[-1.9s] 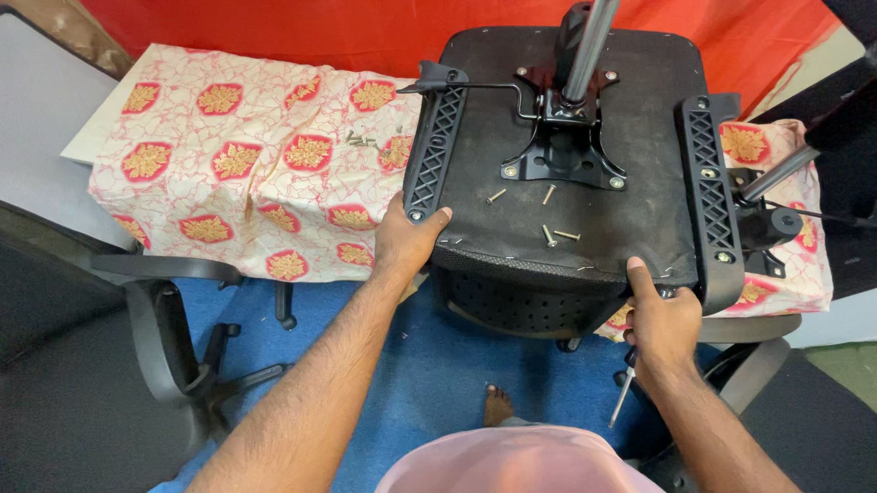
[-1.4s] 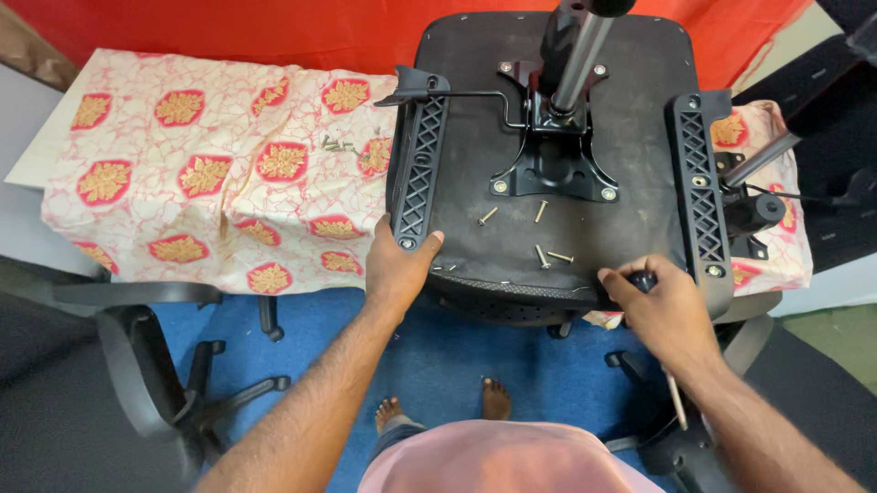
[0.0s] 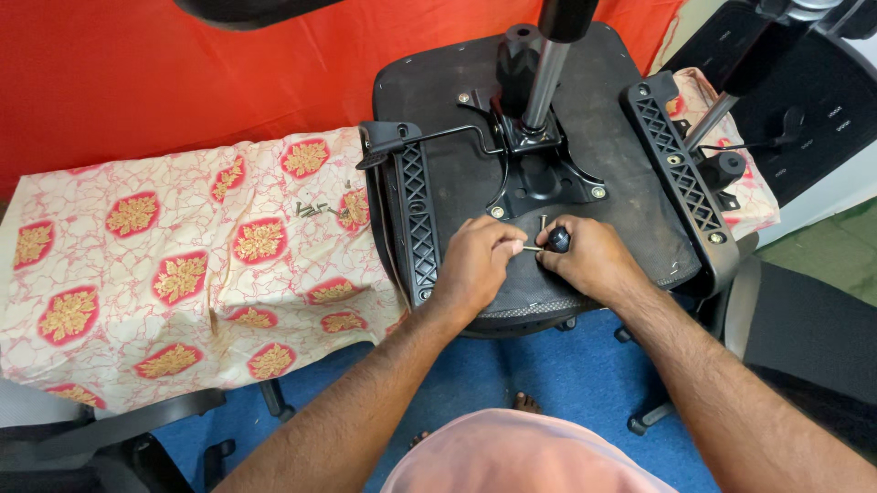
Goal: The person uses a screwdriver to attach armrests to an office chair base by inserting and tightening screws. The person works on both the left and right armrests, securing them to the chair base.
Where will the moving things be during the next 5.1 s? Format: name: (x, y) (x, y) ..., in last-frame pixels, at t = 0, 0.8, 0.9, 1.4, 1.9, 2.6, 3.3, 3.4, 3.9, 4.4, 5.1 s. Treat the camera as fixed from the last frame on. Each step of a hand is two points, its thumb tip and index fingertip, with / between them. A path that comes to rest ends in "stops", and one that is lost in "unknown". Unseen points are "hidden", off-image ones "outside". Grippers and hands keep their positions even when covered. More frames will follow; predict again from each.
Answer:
black-handled screwdriver: (559, 241) (600, 222) (602, 219) (601, 222) (541, 240) (380, 160) (320, 97) (307, 78) outside (317, 53) (391, 82)
silver screw: (529, 248) (522, 222) (521, 226) (521, 240) (488, 238) (301, 252) (303, 205) (296, 188) (271, 94) (295, 64) (365, 91)
left hand: (516, 244)/(522, 237) (525, 229)/(521, 216) (525, 234)/(520, 221) (531, 250)/(525, 231) (486, 244)/(484, 219) (311, 259)/(326, 241) (312, 210)/(322, 199) (306, 195)/(316, 184) (279, 104)/(291, 93) (307, 69)/(312, 51) (361, 100)/(378, 136)
right hand: (541, 258)/(545, 243) (553, 215)/(554, 199) (552, 213)/(555, 197) (556, 219)/(556, 202) (493, 242)/(492, 235) (422, 83)/(402, 138) (316, 14)/(331, 20) (293, 5)/outside outside (296, 55)/(308, 64) (375, 95)/(381, 95)

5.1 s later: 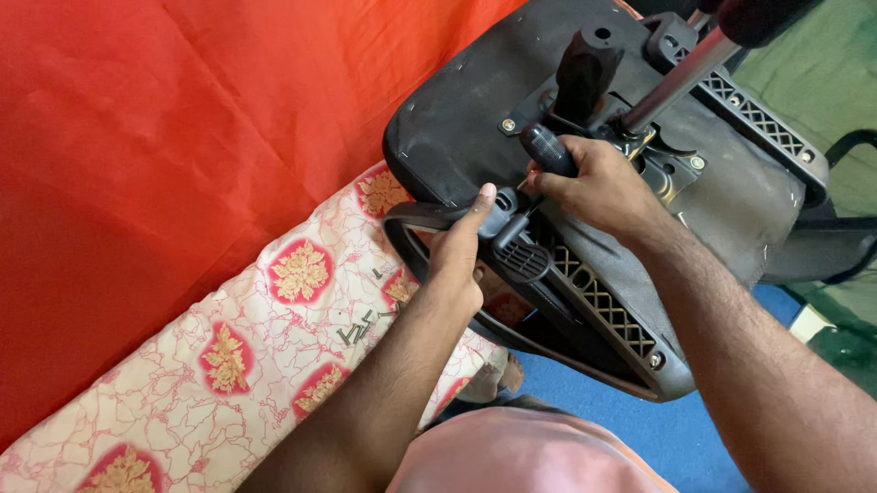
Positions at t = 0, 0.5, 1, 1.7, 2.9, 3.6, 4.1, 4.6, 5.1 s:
black-handled screwdriver: (555, 156) (551, 160) (543, 174) (644, 243) (603, 266) (602, 264) (600, 258) (590, 262) (619, 245)
silver screw: (523, 183) (521, 190) (513, 199) (604, 256) hidden hidden hidden hidden (592, 264)
left hand: (488, 191)/(482, 215) (485, 199)/(475, 205) (482, 200)/(467, 207) (484, 199)/(466, 204) (486, 196)/(468, 207) (487, 195)/(471, 204) (488, 196)/(459, 211) (486, 194)/(469, 203) (488, 192)/(461, 209)
right hand: (535, 181)/(536, 177) (531, 186)/(530, 182) (526, 203)/(530, 195) (615, 262)/(611, 253) (589, 286)/(600, 273) (599, 288)/(598, 259) (587, 279)/(606, 275) (587, 285)/(592, 270) (613, 274)/(620, 254)

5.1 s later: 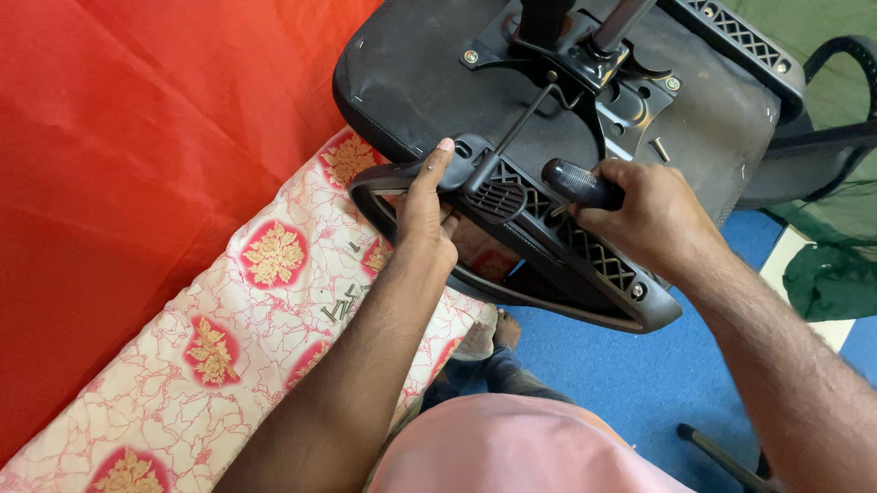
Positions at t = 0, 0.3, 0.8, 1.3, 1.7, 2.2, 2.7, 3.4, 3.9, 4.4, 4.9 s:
black-handled screwdriver: (586, 188) (586, 185) (579, 196) (563, 203) (571, 197) (635, 134) (650, 120) (638, 136) (622, 139) (624, 145) (642, 158)
silver screw: (559, 210) (559, 212) (557, 221) (556, 220) (555, 219) (553, 218) (552, 221) (552, 227) (554, 226) (549, 230) (558, 230)
left hand: (447, 146)/(424, 169) (446, 146)/(428, 165) (447, 147)/(429, 165) (450, 147)/(421, 165) (450, 146)/(423, 166) (450, 142)/(433, 162) (448, 143)/(443, 154) (449, 144)/(435, 156) (447, 142)/(436, 155) (448, 138)/(444, 147) (452, 139)/(436, 160)
right hand: (582, 218)/(588, 197) (576, 219)/(579, 197) (577, 229)/(580, 209) (562, 230)/(573, 215) (549, 229)/(573, 211) (630, 133)/(627, 106) (654, 133)/(678, 94) (629, 139)/(711, 42) (637, 121)/(682, 66) (669, 145)/(694, 89) (654, 137)/(695, 78)

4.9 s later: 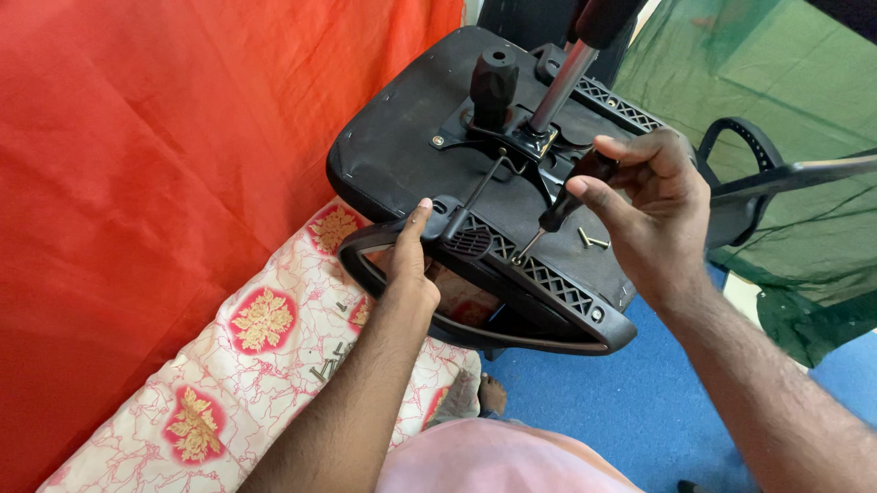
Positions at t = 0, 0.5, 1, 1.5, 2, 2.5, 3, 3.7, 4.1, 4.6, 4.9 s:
black-handled screwdriver: (570, 199) (562, 194) (550, 199) (567, 203) (556, 187) (560, 198) (567, 212) (584, 219) (598, 196) (592, 191) (584, 203)
silver screw: (518, 259) (516, 261) (520, 261) (525, 261) (525, 259) (526, 262) (552, 271) (584, 274) (573, 260) stops
right hand: (576, 183)/(593, 141) (571, 177)/(592, 144) (580, 190)/(586, 157) (562, 180)/(593, 154) (581, 176)/(593, 143) (587, 185)/(607, 157) (572, 208)/(590, 173) (564, 223)/(570, 188) (586, 191)/(608, 152) (582, 184)/(594, 144) (570, 195)/(583, 159)

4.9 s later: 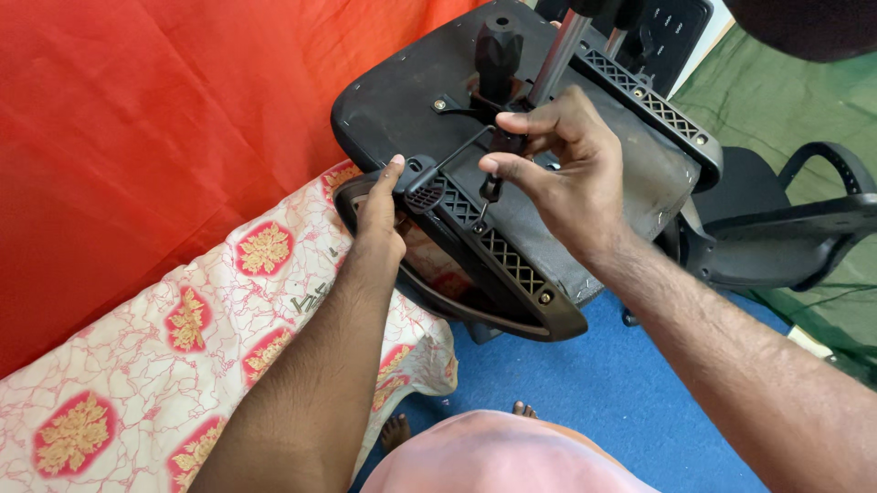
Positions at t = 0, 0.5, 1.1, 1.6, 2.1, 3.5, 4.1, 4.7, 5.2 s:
right hand: (486, 157)/(498, 119) (509, 151)/(527, 114) (501, 174)/(509, 133) (512, 155)/(526, 107) (507, 161)/(525, 122) (510, 145)/(528, 108) (512, 158)/(527, 123) (497, 160)/(523, 126) (516, 164)/(528, 133)

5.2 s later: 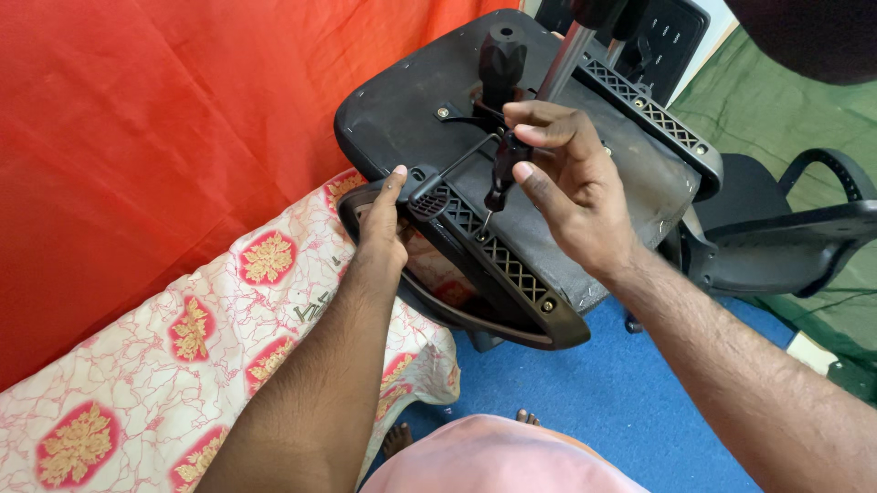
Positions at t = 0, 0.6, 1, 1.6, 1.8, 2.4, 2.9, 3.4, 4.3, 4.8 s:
left hand: (402, 171)/(404, 185) (402, 172)/(404, 182) (404, 172)/(406, 185) (401, 171)/(403, 184) (402, 173)/(402, 184) (402, 173)/(398, 187) (403, 173)/(399, 194) (410, 221)/(426, 221) (469, 210)/(449, 204) (473, 210)/(450, 201)
right hand: (520, 179)/(533, 149) (504, 164)/(535, 131) (504, 161)/(536, 132) (521, 176)/(532, 136) (505, 170)/(531, 133) (512, 185)/(525, 149) (517, 175)/(522, 146) (513, 168)/(522, 124) (524, 178)/(528, 144) (506, 172)/(531, 147)

